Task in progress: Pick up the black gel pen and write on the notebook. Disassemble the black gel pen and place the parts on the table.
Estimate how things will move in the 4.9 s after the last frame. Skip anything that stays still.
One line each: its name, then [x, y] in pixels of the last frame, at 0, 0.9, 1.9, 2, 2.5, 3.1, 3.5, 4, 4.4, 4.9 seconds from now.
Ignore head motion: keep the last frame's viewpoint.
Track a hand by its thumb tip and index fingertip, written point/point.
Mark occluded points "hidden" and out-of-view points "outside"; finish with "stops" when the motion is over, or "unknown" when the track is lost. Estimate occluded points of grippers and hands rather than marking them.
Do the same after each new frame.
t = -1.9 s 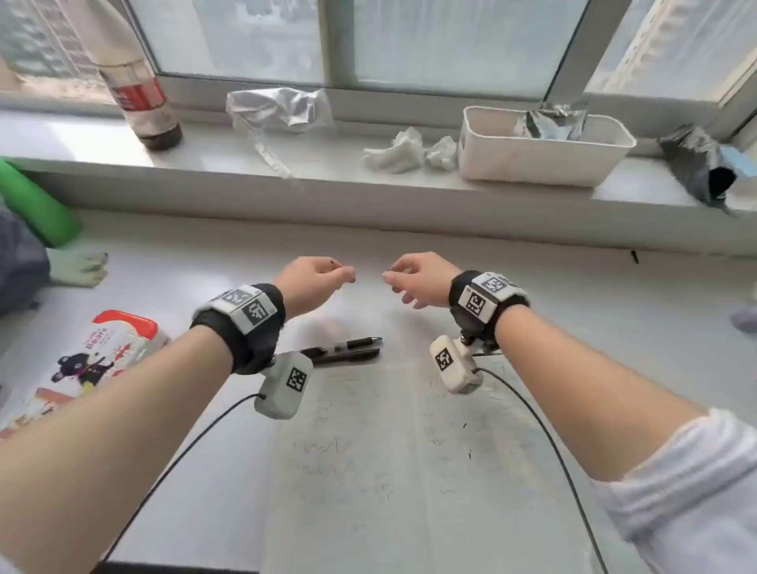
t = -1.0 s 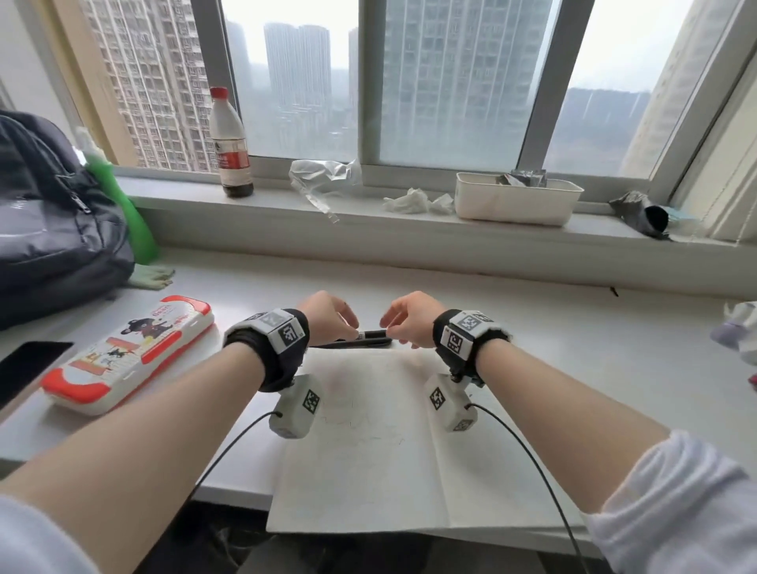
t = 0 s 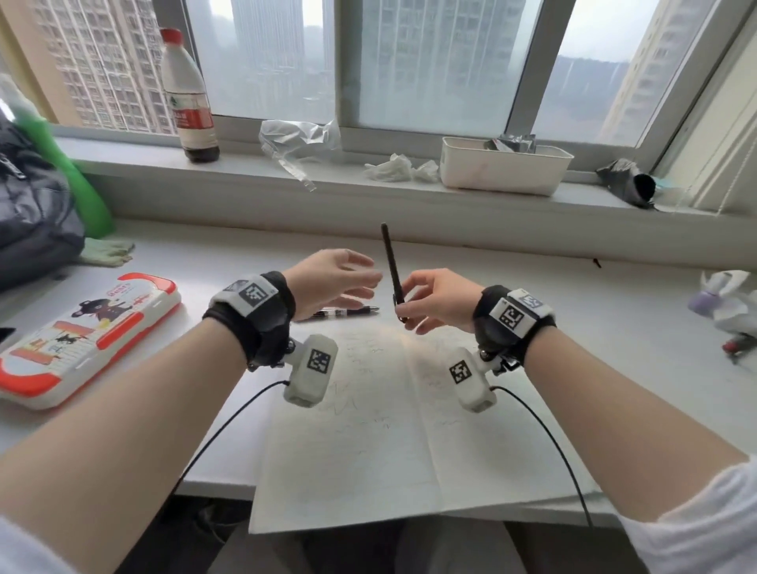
black gel pen body: [393, 271] [444, 280] [442, 325] [433, 327] [438, 328] [434, 332] [453, 305] [427, 305] [416, 303] [423, 282]
silver pen tip cone: hidden hidden [401, 366] [388, 367] [401, 372] [402, 379] [420, 336] [438, 266] [454, 258] [458, 246]
left hand: [380, 280]/[375, 271] [419, 301]/[389, 325] [349, 364]/[341, 354] [349, 364]/[341, 353] [348, 366]/[340, 354] [348, 366]/[340, 353] [361, 339]/[356, 343] [394, 334]/[389, 326] [427, 278]/[409, 288] [428, 289]/[422, 279]
right hand: [395, 313]/[396, 303] [424, 280]/[423, 291] [417, 338]/[414, 344] [406, 342]/[406, 347] [416, 343]/[414, 349] [411, 353]/[411, 359] [423, 316]/[429, 317] [431, 287]/[419, 282] [426, 288]/[430, 275] [429, 276]/[434, 276]

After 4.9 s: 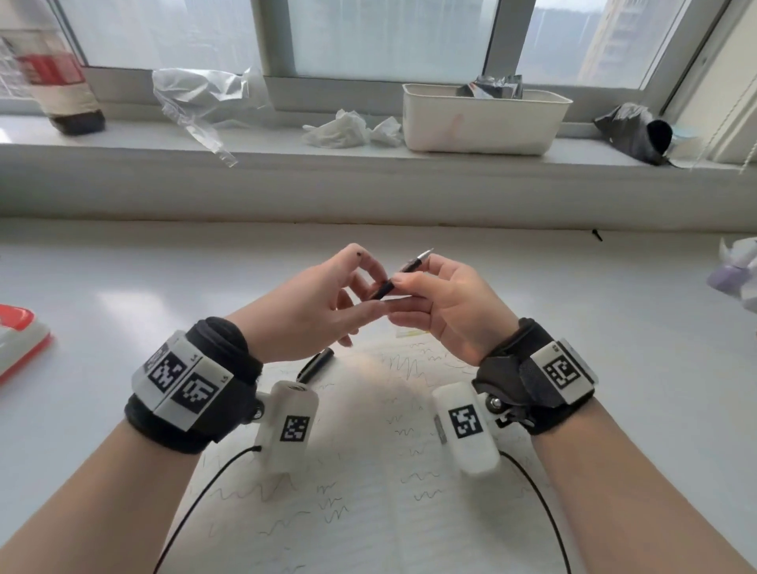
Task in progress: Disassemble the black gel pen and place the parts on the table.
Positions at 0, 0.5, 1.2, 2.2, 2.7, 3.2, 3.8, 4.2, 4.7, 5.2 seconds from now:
black gel pen body: [386, 288] [368, 289] [371, 306] [351, 324] [355, 315] [341, 310] [346, 317] [348, 319] [350, 315] [330, 287]
silver pen tip cone: [425, 254] [418, 278] [409, 309] [424, 347] [431, 365] stops
nearly empty pen refill: hidden hidden hidden hidden [395, 309] [429, 275] [371, 238] stops
full black pen refill: [438, 331] [438, 331] [438, 331] [438, 331] [438, 331] [438, 331] [438, 331] [431, 319] [435, 297] [378, 302]
left hand: [391, 303]/[382, 285] [370, 293]/[360, 291] [367, 311]/[365, 310] [351, 324]/[352, 327] [363, 313]/[363, 317] [339, 309]/[342, 316] [344, 315]/[347, 321] [344, 315]/[345, 322] [357, 315]/[351, 323] [356, 301]/[354, 309]
right hand: [393, 279]/[400, 278] [408, 261]/[416, 307] [405, 291]/[402, 297] [403, 346]/[409, 334] [405, 307]/[408, 313] [471, 279]/[473, 285] [476, 295]/[473, 289] [477, 312]/[479, 306] [484, 304]/[489, 308] [424, 295]/[430, 286]

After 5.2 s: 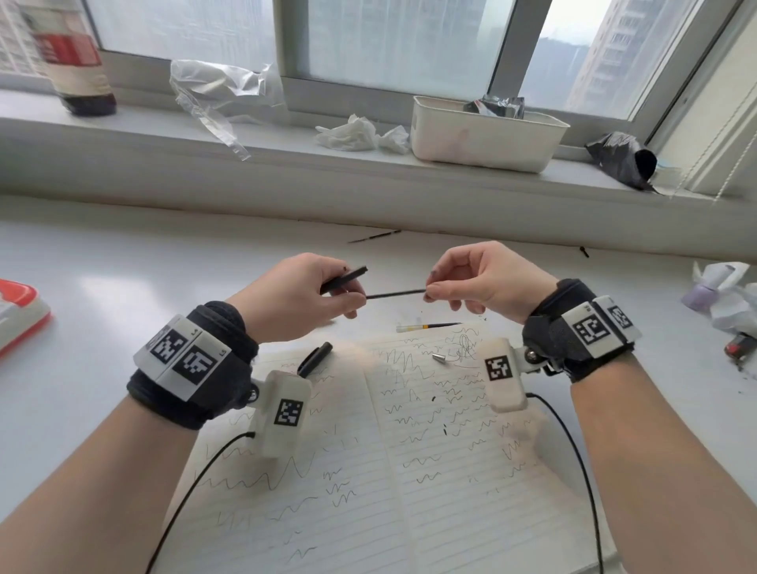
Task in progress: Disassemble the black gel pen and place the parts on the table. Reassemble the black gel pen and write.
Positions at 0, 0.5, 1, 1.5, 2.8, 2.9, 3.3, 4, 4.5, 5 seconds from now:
black gel pen body: [339, 282] [327, 287] [329, 286] [346, 281] [357, 296] [358, 296] [359, 305] [359, 310] [347, 287] [355, 289]
silver pen tip cone: [438, 357] [438, 357] [438, 357] [438, 357] [438, 357] [438, 357] [438, 357] [415, 307] [398, 268] [395, 275]
full black pen refill: [396, 293] [375, 304] [378, 302] [397, 269] [394, 290] [393, 291] [386, 302] [373, 311] [372, 273] hidden
left hand: [364, 296]/[361, 304] [347, 303]/[337, 311] [351, 300]/[343, 310] [371, 283]/[372, 298] [383, 297]/[390, 298] [382, 298]/[383, 300] [375, 306]/[375, 308] [374, 310]/[380, 310] [374, 282]/[379, 282] [377, 285]/[382, 284]
right hand: [428, 294]/[434, 287] [438, 306]/[439, 302] [457, 274]/[453, 274] [418, 269]/[406, 260] [390, 298]/[391, 298] [389, 296]/[394, 290] [401, 301]/[406, 284] [432, 332]/[428, 332] [413, 269]/[408, 258] [402, 278]/[398, 268]

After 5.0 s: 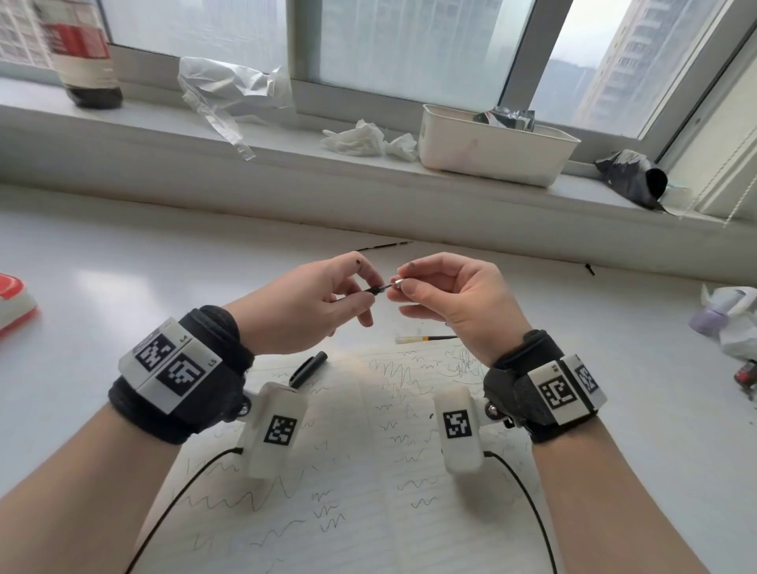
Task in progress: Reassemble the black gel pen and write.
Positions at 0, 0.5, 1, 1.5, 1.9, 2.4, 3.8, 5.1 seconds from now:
black gel pen body: [355, 296] [355, 298] [370, 302] [364, 306] [379, 303] [375, 326] [380, 311] [390, 315]
silver pen tip cone: [397, 284] [388, 294] [399, 303] [393, 308] [413, 308] hidden [324, 355] [339, 366]
left hand: [378, 294]/[383, 293] [383, 298]/[379, 295] [374, 304]/[379, 305] [379, 312]/[384, 306] [374, 304]/[378, 319] [367, 350]/[374, 338] [249, 387]/[230, 378] [252, 384]/[239, 370]
right hand: [404, 287]/[400, 277] [394, 298]/[390, 296] [397, 292]/[393, 302] [397, 302]/[394, 307] [411, 307]/[407, 308] [404, 342]/[403, 363] [333, 341]/[336, 341] [350, 349]/[348, 355]

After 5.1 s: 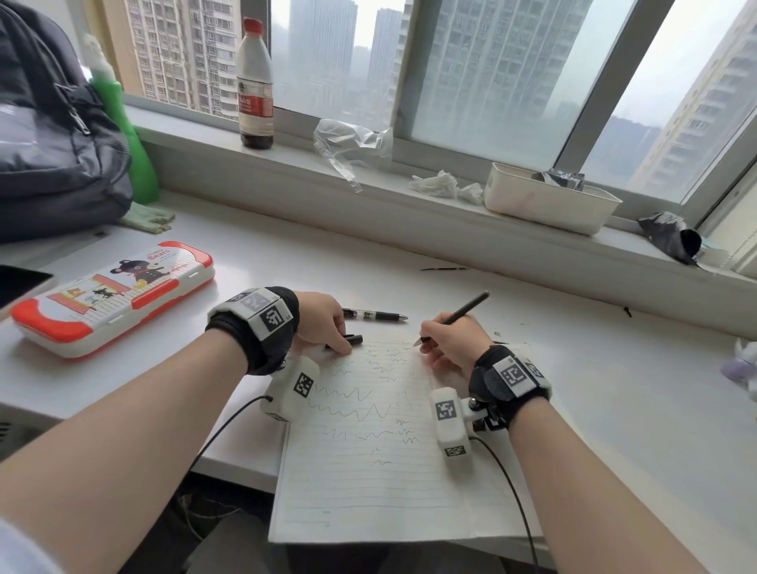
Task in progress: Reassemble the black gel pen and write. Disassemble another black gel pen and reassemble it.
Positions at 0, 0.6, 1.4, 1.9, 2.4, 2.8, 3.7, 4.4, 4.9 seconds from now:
black gel pen body: [453, 317] [460, 314] [488, 313] [486, 316] [473, 315] [448, 315] [421, 336] stops
black pen cap: [349, 341] [349, 341] [407, 323] [411, 320] [410, 314] [395, 314] [363, 321] stops
black and clear retractable gel pen: [370, 315] [370, 315] hidden hidden hidden hidden [370, 315] [434, 296] [458, 320]
left hand: [352, 349]/[341, 339] [350, 349]/[339, 339] [416, 329]/[413, 330] [419, 330]/[408, 326] [420, 327]/[407, 319] [399, 325]/[383, 319] [355, 314]/[348, 314] [452, 276]/[440, 261] [489, 289]/[498, 255]
right hand: [423, 335]/[421, 340] [425, 326]/[426, 333] [445, 311]/[446, 313] [439, 323]/[438, 317] [449, 312]/[454, 322] [453, 297]/[443, 319] [448, 312]/[435, 322] [418, 304]/[424, 311] [434, 319]/[442, 345]

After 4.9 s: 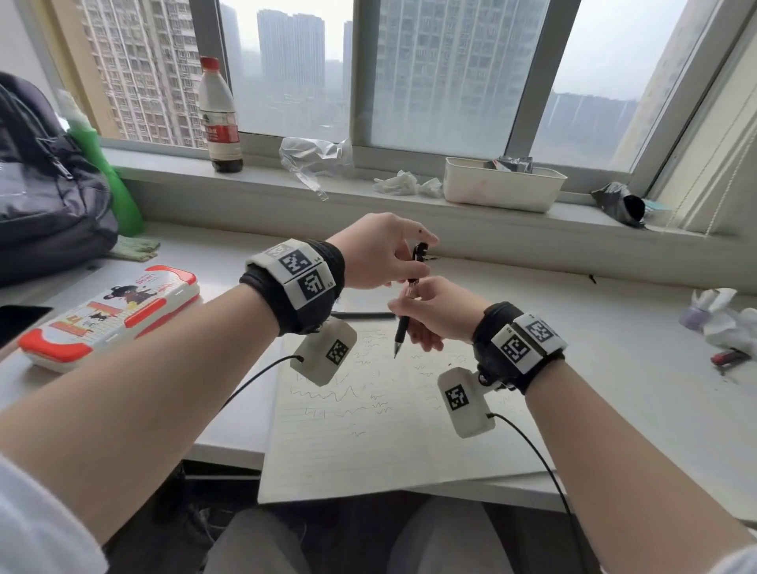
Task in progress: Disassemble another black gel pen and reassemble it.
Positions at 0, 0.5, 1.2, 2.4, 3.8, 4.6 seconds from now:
black and clear retractable gel pen: [409, 298] [491, 320] [508, 345] [516, 363] [437, 302] [411, 273]
left hand: [431, 268]/[439, 238] [384, 360]/[389, 347] [382, 363]/[388, 351] [383, 362]/[387, 349] [421, 315]/[421, 314] [424, 303]/[421, 296]
right hand: [390, 301]/[401, 323] [452, 335]/[454, 333] [480, 350]/[479, 356] [488, 369]/[490, 375] [472, 270]/[443, 289] [424, 304]/[418, 320]

